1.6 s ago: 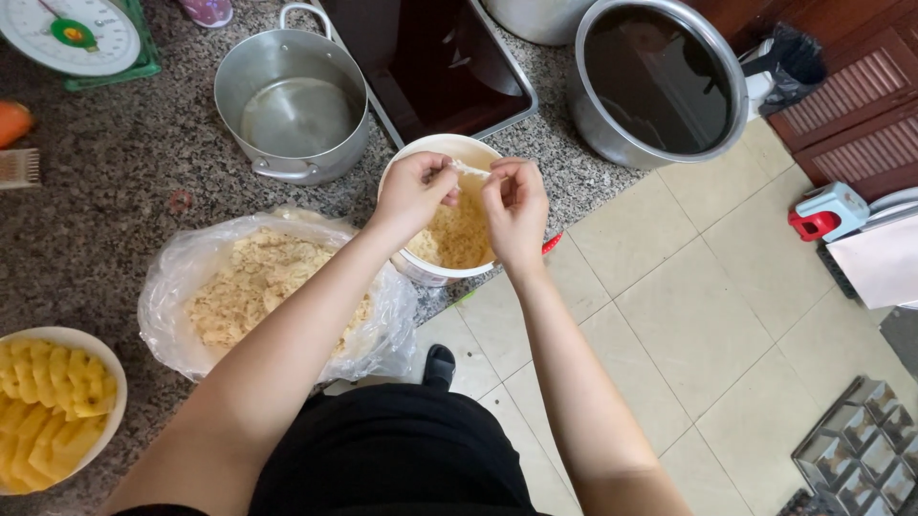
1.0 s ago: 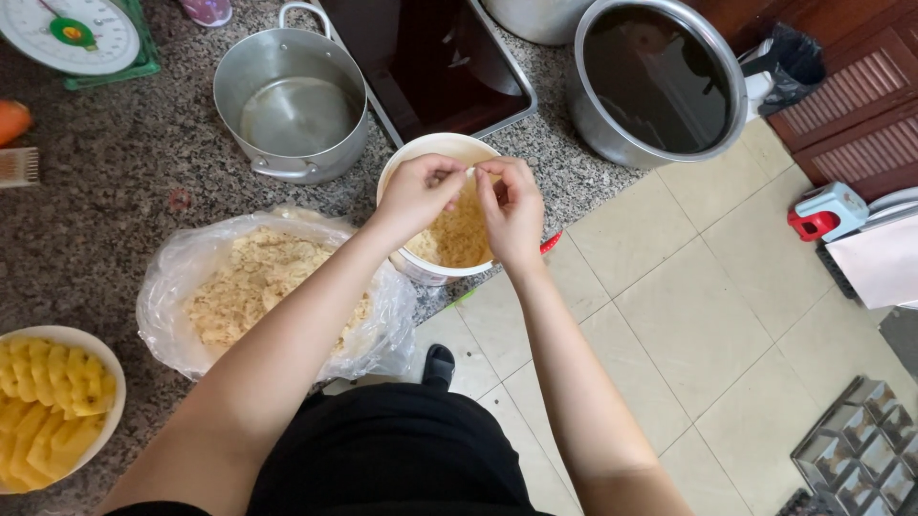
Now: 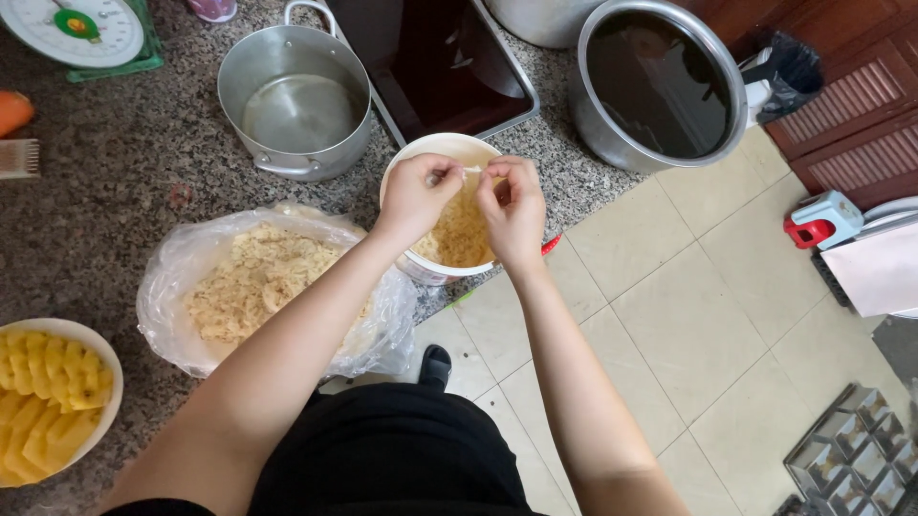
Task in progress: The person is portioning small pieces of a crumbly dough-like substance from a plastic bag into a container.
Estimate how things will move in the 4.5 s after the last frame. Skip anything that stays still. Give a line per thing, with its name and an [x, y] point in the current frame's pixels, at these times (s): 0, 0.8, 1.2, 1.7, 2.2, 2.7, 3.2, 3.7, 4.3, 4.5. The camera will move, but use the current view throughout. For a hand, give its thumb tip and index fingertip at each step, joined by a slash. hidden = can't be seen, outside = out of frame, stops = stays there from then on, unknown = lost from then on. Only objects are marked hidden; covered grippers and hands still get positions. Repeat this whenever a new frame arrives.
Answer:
small pale clump of crumbly dough: [468, 169] [448, 179] [455, 175] [452, 168] [467, 168] [465, 168] [444, 153] [465, 171] stops
left hand: [464, 174]/[464, 168] [433, 160]/[453, 144] [447, 182]/[448, 143] [449, 172]/[450, 146] [456, 170]/[461, 161] [455, 164]/[460, 159] [441, 160]/[445, 147] [462, 177]/[462, 171] [460, 184]/[467, 173] [454, 178]/[468, 171]
right hand: [483, 175]/[485, 177] [471, 184]/[469, 176] [465, 187]/[469, 183] [487, 179]/[489, 172] [484, 176]/[484, 174] [478, 175]/[479, 175] [481, 176]/[481, 176] [474, 179]/[474, 177] stops

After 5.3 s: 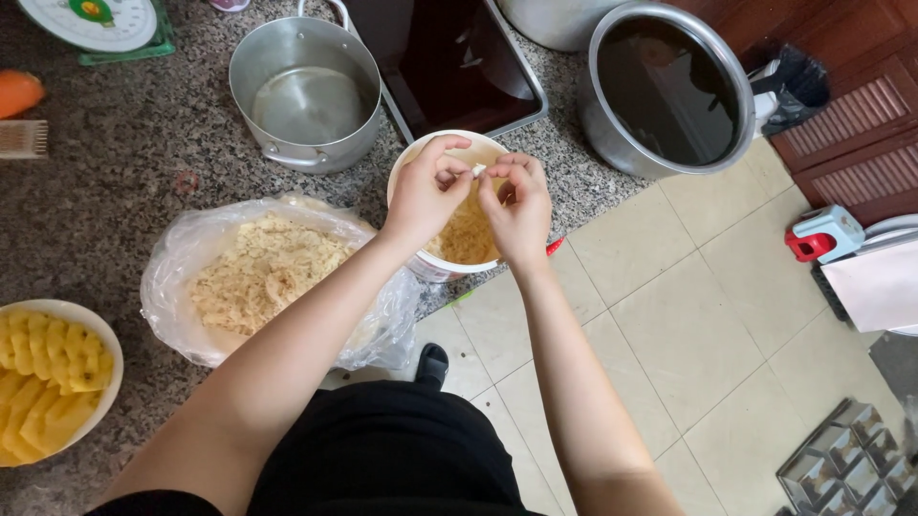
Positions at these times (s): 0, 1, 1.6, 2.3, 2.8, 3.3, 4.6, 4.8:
small pale clump of crumbly dough: [478, 169] [480, 169] [480, 189] hidden hidden hidden hidden hidden
pale handful of crumbly dough: hidden hidden hidden hidden hidden [274, 257] [455, 169] [451, 173]
left hand: [468, 181]/[469, 149] [468, 175]/[469, 172] [458, 177]/[474, 161] [329, 232]/[330, 218] [311, 293]/[318, 269] [262, 242]/[269, 242] [477, 168]/[473, 162] [479, 171]/[476, 166]
right hand: [482, 176]/[485, 175] [494, 171]/[493, 173] [501, 168]/[493, 169] [484, 169]/[485, 171] stops

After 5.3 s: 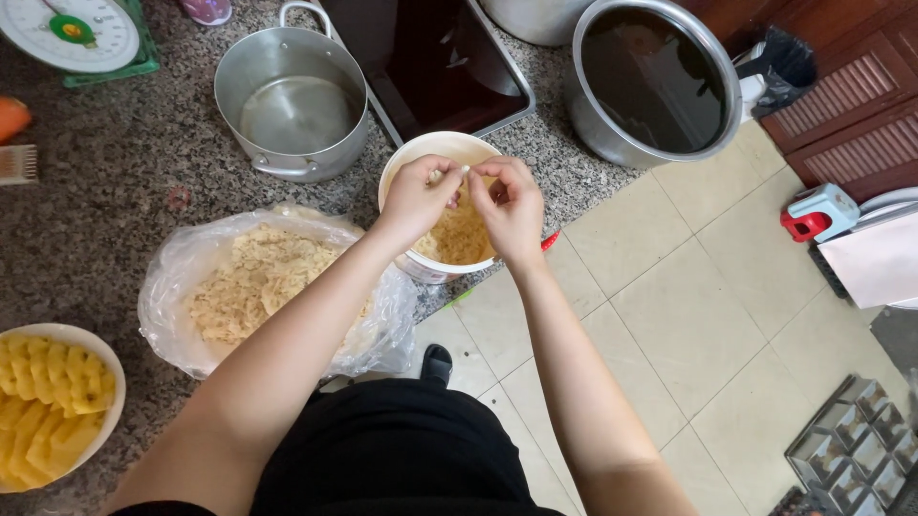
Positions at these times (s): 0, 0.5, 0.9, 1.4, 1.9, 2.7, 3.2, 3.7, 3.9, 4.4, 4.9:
left hand: [460, 175]/[461, 175] [455, 172]/[456, 171] [454, 169]/[455, 169] [456, 172]/[460, 169] [454, 171]/[461, 169] [462, 177]/[459, 176] [456, 167]/[453, 165] [434, 165]/[440, 139] [440, 171]/[443, 140] [443, 178]/[449, 147] [469, 183]/[464, 170]
right hand: [471, 175]/[471, 174] [490, 170]/[488, 172] [492, 173]/[489, 164] [471, 174]/[471, 172] [468, 177]/[469, 176] [467, 178]/[469, 176] [488, 172]/[488, 169] [459, 186]/[462, 170] [458, 188]/[458, 181] [489, 170]/[489, 170] [477, 172]/[474, 175]

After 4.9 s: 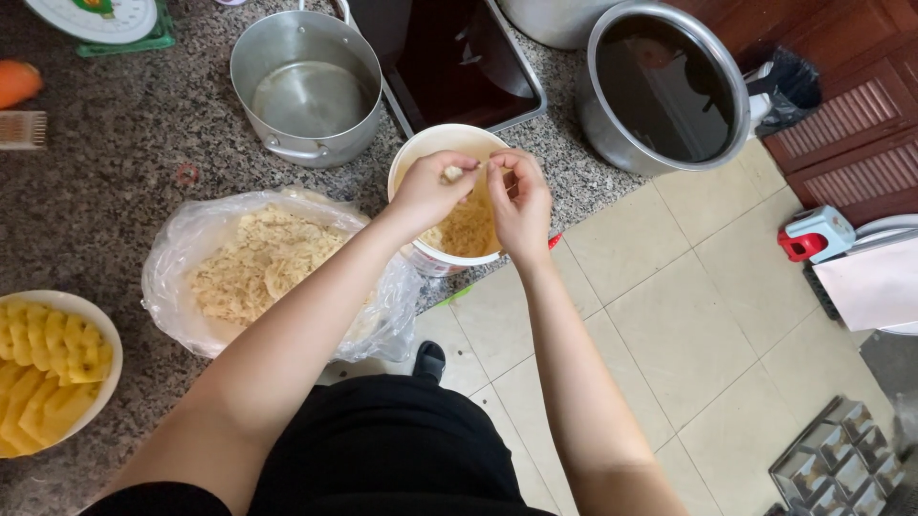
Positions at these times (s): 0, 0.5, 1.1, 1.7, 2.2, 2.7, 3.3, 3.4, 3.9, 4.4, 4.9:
pale handful of crumbly dough: [452, 172] [446, 168] [446, 168] [444, 168] [445, 168] [454, 169] [451, 163] [450, 162] [445, 154] [437, 163] [455, 177]
left hand: [481, 176]/[476, 163] [470, 169]/[470, 167] [467, 165]/[467, 161] [472, 163]/[468, 159] [468, 166]/[465, 164] [444, 151]/[460, 140] [456, 175]/[462, 137] [454, 171]/[460, 136] [452, 158]/[453, 137] [462, 161]/[468, 154] [478, 181]/[478, 173]
right hand: [491, 165]/[488, 168] [502, 161]/[501, 161] [480, 171]/[479, 171] [482, 166]/[481, 168] [492, 164]/[490, 163] [487, 168]/[482, 169] [475, 176]/[475, 174] [481, 172]/[481, 172] [511, 163]/[511, 164] [518, 158]/[517, 160] [495, 157]/[492, 162]

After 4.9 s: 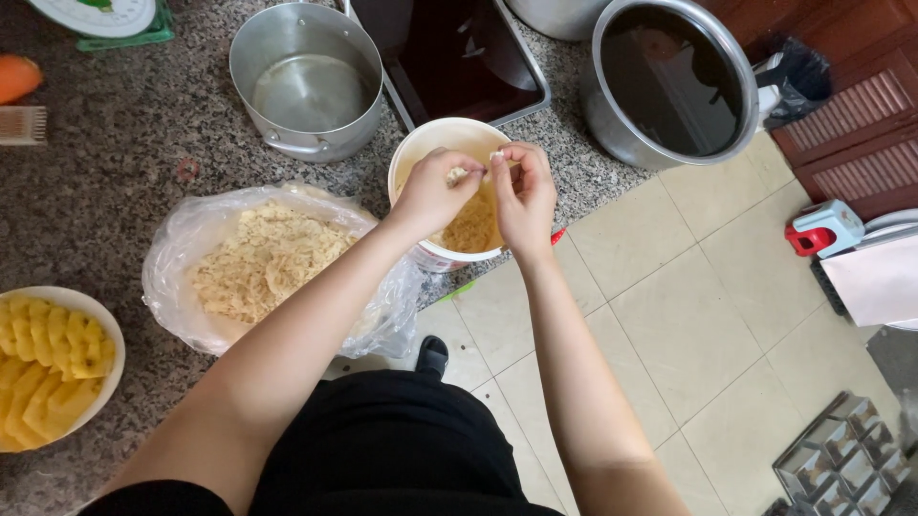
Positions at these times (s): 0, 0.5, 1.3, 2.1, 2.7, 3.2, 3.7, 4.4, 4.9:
pale handful of crumbly dough: [456, 175] [459, 178] [453, 171] [443, 162] [440, 159] [458, 165] [448, 159] stops
left hand: [480, 179]/[480, 171] [479, 187]/[478, 169] [479, 173]/[475, 170] [464, 161]/[464, 158] [460, 157]/[460, 150] [447, 161]/[456, 136] [465, 164]/[469, 150] [462, 160]/[471, 153] [470, 171]/[469, 145]
right hand: [496, 155]/[494, 160] [495, 160]/[492, 167] [498, 162]/[493, 157] [500, 158]/[499, 161] [506, 158]/[510, 155] [478, 173]/[479, 163] [486, 166]/[485, 166] [495, 167]/[491, 157] [483, 167]/[482, 166]

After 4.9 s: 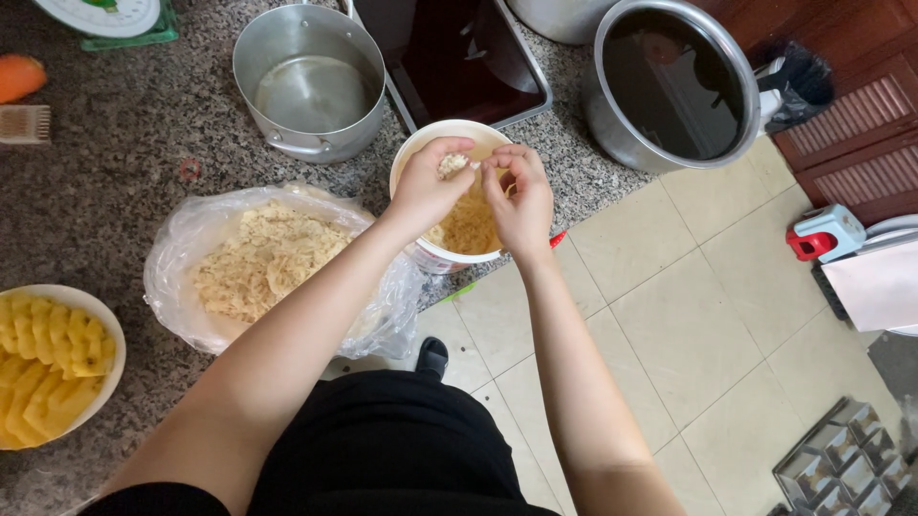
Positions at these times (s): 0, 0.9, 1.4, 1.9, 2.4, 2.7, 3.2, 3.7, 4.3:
left hand: [471, 170]/[470, 144] [464, 162]/[470, 140] [454, 169]/[464, 131] [459, 169]/[460, 129] [452, 165]/[452, 131] [452, 158]/[451, 130] [467, 168]/[475, 151] [447, 159]/[457, 132] [469, 162]/[460, 133]
right hand: [485, 166]/[484, 166] [475, 172]/[477, 162] [498, 162]/[497, 158] [479, 171]/[481, 167] [501, 157]/[500, 156] [510, 156]/[507, 154] [499, 156]/[493, 161] [462, 183]/[470, 168] [481, 168]/[478, 164]

